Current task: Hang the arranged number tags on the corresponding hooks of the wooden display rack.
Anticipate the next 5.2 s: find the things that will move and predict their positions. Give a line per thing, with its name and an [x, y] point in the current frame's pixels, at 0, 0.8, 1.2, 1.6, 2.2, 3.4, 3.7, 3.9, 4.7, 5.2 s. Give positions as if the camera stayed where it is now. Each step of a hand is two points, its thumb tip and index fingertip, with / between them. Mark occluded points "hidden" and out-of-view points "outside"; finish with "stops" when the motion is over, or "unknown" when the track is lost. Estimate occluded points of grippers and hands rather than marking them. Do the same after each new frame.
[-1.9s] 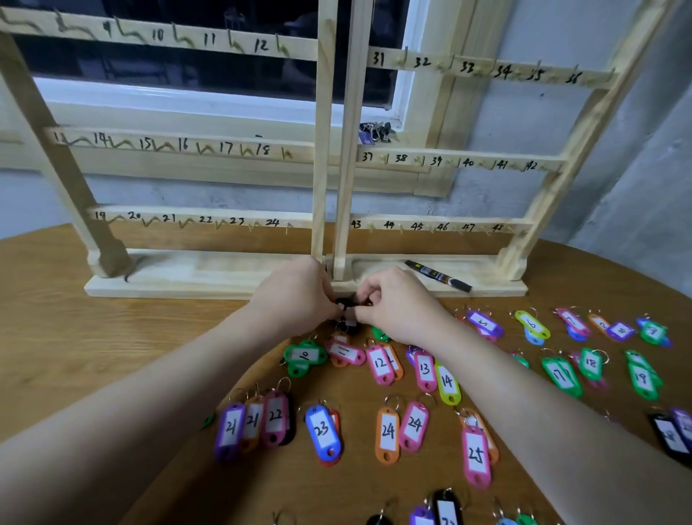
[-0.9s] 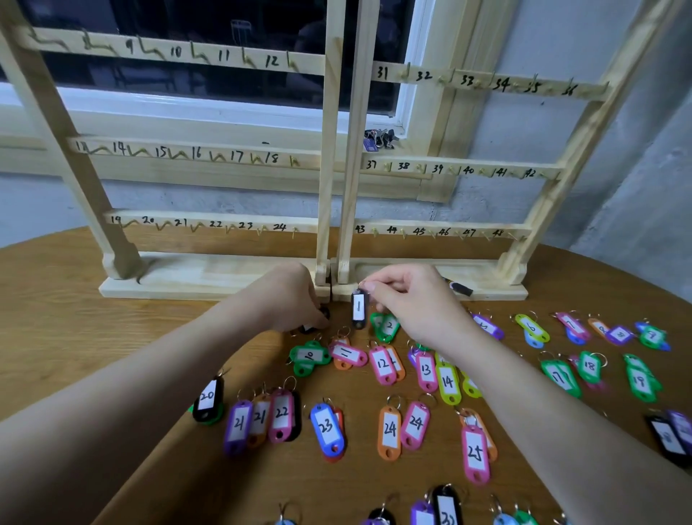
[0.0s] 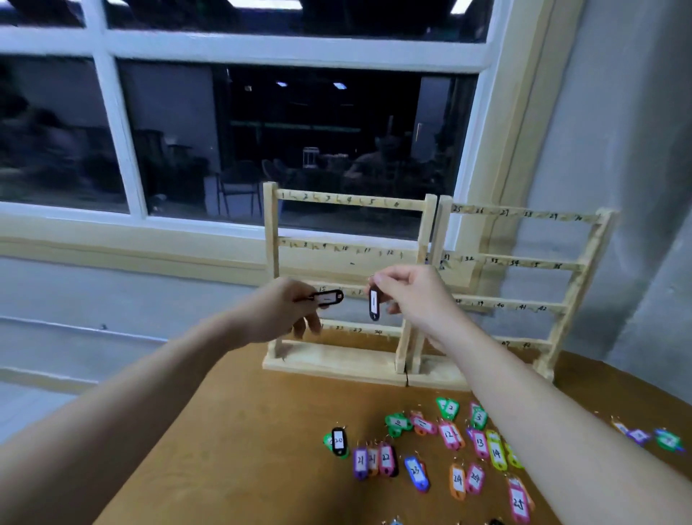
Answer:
black number 1 tag: [374, 303] [280, 207] [290, 214] [289, 219] [295, 210] [294, 218] stops
black number 1 tag: [327, 297] [248, 215] [275, 207] [285, 204] [290, 212] stops
green number 2 tag: [443, 407] [443, 407] [443, 407] [443, 407] [443, 407] [443, 407] [443, 407] [443, 407] [445, 410] [409, 334]
green number 2 tag: [451, 409] [451, 409] [451, 409] [451, 409] [451, 409] [451, 409] [451, 409] [451, 409] [470, 393] [452, 341]
left hand: [319, 306]/[316, 321] [237, 196]/[239, 205] [272, 183]/[274, 191] [280, 179]/[284, 189] [288, 191]/[285, 204] [357, 336]/[354, 349] [413, 384]/[416, 385] [435, 389]/[438, 388] [443, 390]/[445, 396] [413, 324]/[410, 330]
right hand: [378, 276]/[366, 283] [298, 188]/[295, 203] [302, 190]/[302, 213] [305, 193]/[301, 214] [308, 190]/[302, 209] [434, 349]/[442, 374] [455, 399]/[452, 400] [451, 392]/[451, 391] [480, 378]/[473, 387] [455, 320]/[447, 325]

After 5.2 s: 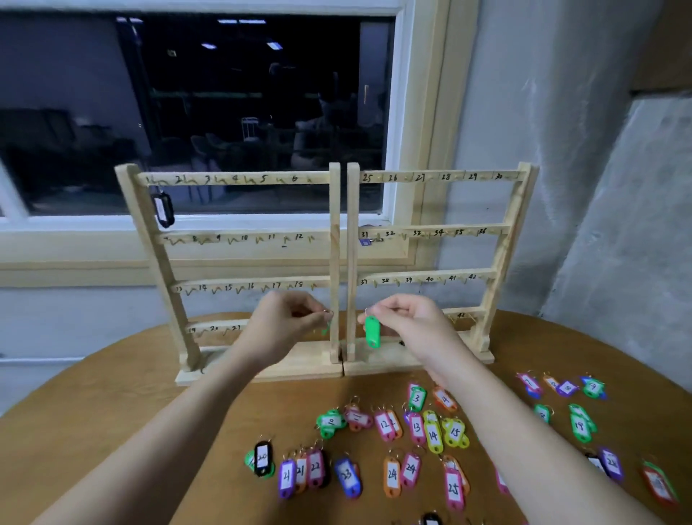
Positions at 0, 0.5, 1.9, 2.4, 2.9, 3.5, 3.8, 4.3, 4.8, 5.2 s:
green number 2 tag: [328, 328] [219, 253] [190, 212] stops
green number 2 tag: [372, 331] [267, 267] [188, 203] [191, 208] stops
left hand: [328, 317]/[325, 325] [211, 225]/[213, 237] [160, 188]/[161, 214] [215, 246]/[207, 274] [341, 354]/[335, 367] [405, 378]/[416, 372] [399, 377]/[405, 381] [392, 374]/[395, 377] [388, 373]/[389, 377] [383, 372]/[386, 376]
right hand: [373, 308]/[365, 314] [258, 235]/[255, 241] [203, 180]/[187, 196] [233, 223]/[225, 241] [414, 355]/[418, 372] [430, 381]/[427, 385] [421, 380]/[418, 384] [401, 377]/[408, 385] [398, 386]/[404, 380] [396, 376]/[403, 385]

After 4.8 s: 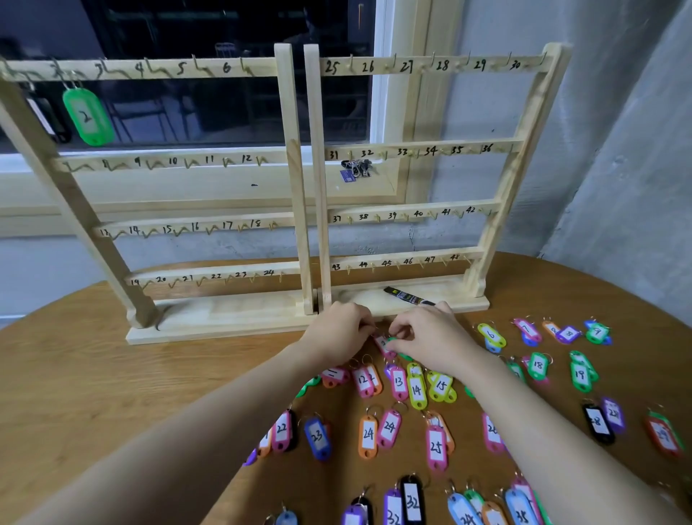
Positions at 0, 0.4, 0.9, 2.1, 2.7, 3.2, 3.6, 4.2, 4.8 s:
pink number 3 tag: [384, 344] [379, 340] [280, 279] [107, 102] [134, 113] [142, 119] stops
green number 3 tag: [402, 351] [397, 336] [332, 275] [118, 99] [134, 102] [129, 119] stops
left hand: [370, 324]/[372, 328] [364, 322]/[368, 327] [269, 248]/[274, 259] [63, 30]/[80, 85] [61, 73]/[82, 117] [135, 152]/[144, 184] [331, 279]/[316, 297] [425, 328]/[423, 327] [430, 337]/[424, 328]
right hand: [381, 338]/[388, 331] [379, 327]/[386, 337] [322, 246]/[312, 250] [118, 41]/[109, 67] [126, 54]/[128, 90] [176, 116]/[163, 140] [394, 252]/[394, 276] [431, 338]/[435, 336] [448, 327]/[445, 336]

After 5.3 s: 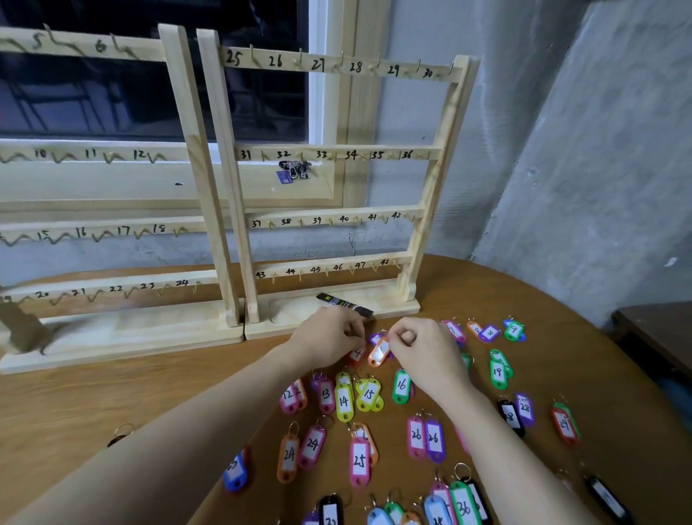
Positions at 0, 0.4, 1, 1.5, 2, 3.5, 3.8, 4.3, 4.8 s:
red number 4 tag: [358, 351] [325, 331] outside outside outside [22, 97] stops
orange number 4 tag: [379, 351] [364, 328] [44, 149] outside hidden [33, 102] stops
purple number 5 tag: [377, 338] [377, 338] [377, 338] [377, 338] [377, 338] [377, 338] [377, 338] [377, 339] [346, 337]
pink number 5 tag: hidden [386, 354] [386, 354] [386, 354] [386, 354] [386, 354] [386, 350] [386, 343] [379, 340]
left hand: [361, 340]/[362, 340] [320, 313]/[324, 323] outside outside outside [351, 327]/[359, 323] [365, 333]/[373, 324] [374, 339]/[368, 335] [335, 331]/[336, 336]
right hand: [392, 334]/[389, 341] [374, 311]/[373, 321] [67, 103]/[61, 129] outside [25, 46]/[3, 74] [425, 363]/[426, 376] [393, 344]/[401, 346] [377, 344]/[386, 345] [374, 342]/[379, 340]

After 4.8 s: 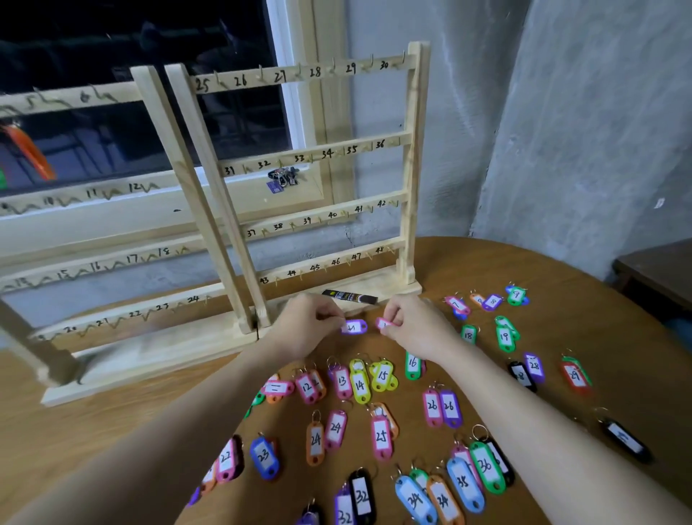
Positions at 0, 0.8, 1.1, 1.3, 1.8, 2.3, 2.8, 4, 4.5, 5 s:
purple number 5 tag: [354, 326] [123, 229] outside outside [40, 124] [74, 145] stops
pink number 5 tag: [384, 324] [192, 232] [60, 159] [44, 111] [71, 95] [63, 99] [71, 126] hidden hidden [79, 149]
yellow number 6 tag: [422, 314] [422, 314] [422, 314] [422, 314] [422, 314] [422, 314] [422, 314] [422, 314] [409, 311] [362, 309]
light blue number 6 tag: [425, 326] [425, 326] [425, 326] [425, 326] [425, 326] [425, 326] [425, 326] [425, 326] [422, 321] [402, 314]
left hand: [341, 322]/[343, 326] [104, 208]/[111, 214] outside outside [3, 68]/[28, 88] [21, 89]/[38, 101] outside/[15, 89] [405, 316]/[413, 299] [401, 314]/[394, 312] [353, 313]/[346, 309]
right hand: [380, 327]/[384, 324] [195, 224]/[190, 247] [63, 146]/[59, 178] [51, 100]/[46, 130] [69, 84]/[56, 112] [56, 84]/[45, 109] [60, 111]/[63, 149] [420, 317]/[435, 318] [424, 319]/[427, 317] [401, 312]/[408, 315]

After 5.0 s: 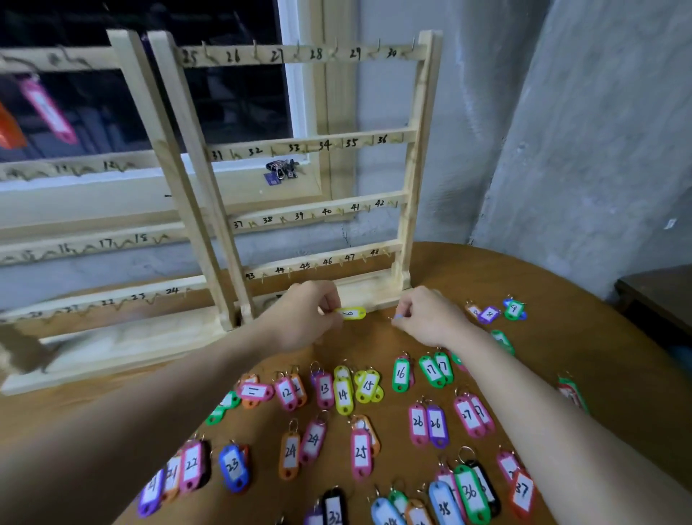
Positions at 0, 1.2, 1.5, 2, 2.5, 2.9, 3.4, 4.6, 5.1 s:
yellow number 6 tag: [351, 314] outside outside [47, 81] [74, 87] [54, 87] [60, 95] hidden hidden
light blue number 6 tag: [394, 322] [65, 79] [81, 93] [101, 115] [104, 119] hidden hidden hidden hidden
pink number 7 tag: hidden hidden hidden hidden hidden hidden hidden [451, 318] [378, 316]
blue number 7 tag: hidden hidden hidden hidden hidden hidden hidden [452, 325] [437, 312]
left hand: [341, 317]/[334, 312] outside outside [49, 23]/[58, 41] [55, 24]/[77, 57] [45, 24]/[69, 51] [232, 120]/[247, 131] [438, 317]/[431, 314] [370, 307]/[371, 311]
right hand: [392, 319]/[399, 322] [61, 43]/[47, 57] [112, 80]/[72, 102] [98, 75]/[82, 102] [102, 88]/[92, 114] [168, 119]/[165, 157] [370, 255]/[369, 283] [453, 316]/[455, 312] [429, 308]/[430, 306]

